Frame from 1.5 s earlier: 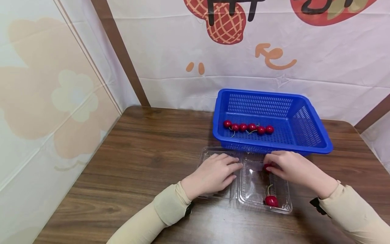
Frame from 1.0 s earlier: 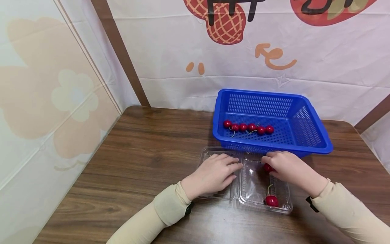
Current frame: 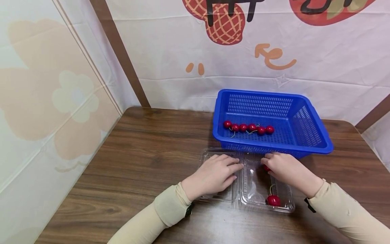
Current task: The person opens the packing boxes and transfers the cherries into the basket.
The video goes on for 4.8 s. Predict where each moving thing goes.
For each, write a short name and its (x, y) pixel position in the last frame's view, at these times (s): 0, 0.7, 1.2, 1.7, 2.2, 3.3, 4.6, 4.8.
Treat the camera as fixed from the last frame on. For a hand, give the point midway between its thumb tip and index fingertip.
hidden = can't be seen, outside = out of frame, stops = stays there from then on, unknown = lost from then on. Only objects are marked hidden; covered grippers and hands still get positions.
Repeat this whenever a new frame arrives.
red cherry: (268, 167) (267, 165) (271, 164) (276, 163) (280, 160) (287, 134) (279, 117) (277, 116)
right hand: (259, 168) (258, 166) (260, 166) (262, 164) (267, 160) (275, 137) (267, 121) (266, 119)

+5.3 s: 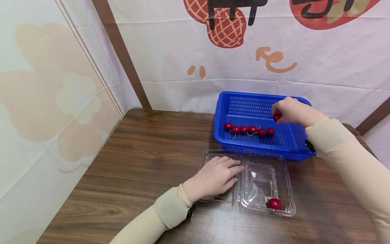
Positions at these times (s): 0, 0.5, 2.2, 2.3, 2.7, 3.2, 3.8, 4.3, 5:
red cherry: (277, 117) (278, 118) (276, 131) (276, 131) (276, 131) (276, 132) (280, 135) stops
right hand: (267, 121) (268, 121) (268, 131) (268, 131) (267, 132) (266, 133) (268, 130) (268, 123) (266, 117)

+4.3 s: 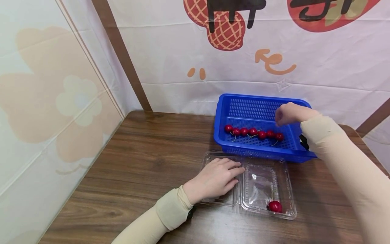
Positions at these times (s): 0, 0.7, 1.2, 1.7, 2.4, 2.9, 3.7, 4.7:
right hand: (268, 125) (266, 118) (267, 123) (268, 132) (266, 147) (263, 159) (265, 183) (264, 204)

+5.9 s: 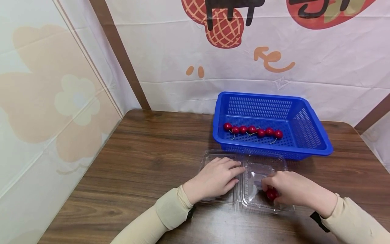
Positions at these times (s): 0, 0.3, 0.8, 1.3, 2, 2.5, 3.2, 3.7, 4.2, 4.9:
red cherry: (272, 194) (272, 193) (272, 191) (274, 187) (279, 177) (284, 168) (289, 155) (287, 144) (287, 133) (284, 124)
right hand: (264, 196) (264, 196) (262, 194) (264, 190) (268, 182) (273, 173) (277, 159) (276, 148) (275, 137) (273, 127)

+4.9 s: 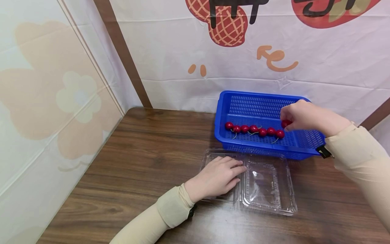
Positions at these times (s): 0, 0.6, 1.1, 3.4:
red cherry: (286, 124) (283, 121) (282, 121) (286, 132)
right hand: (275, 127) (273, 123) (273, 123) (278, 135)

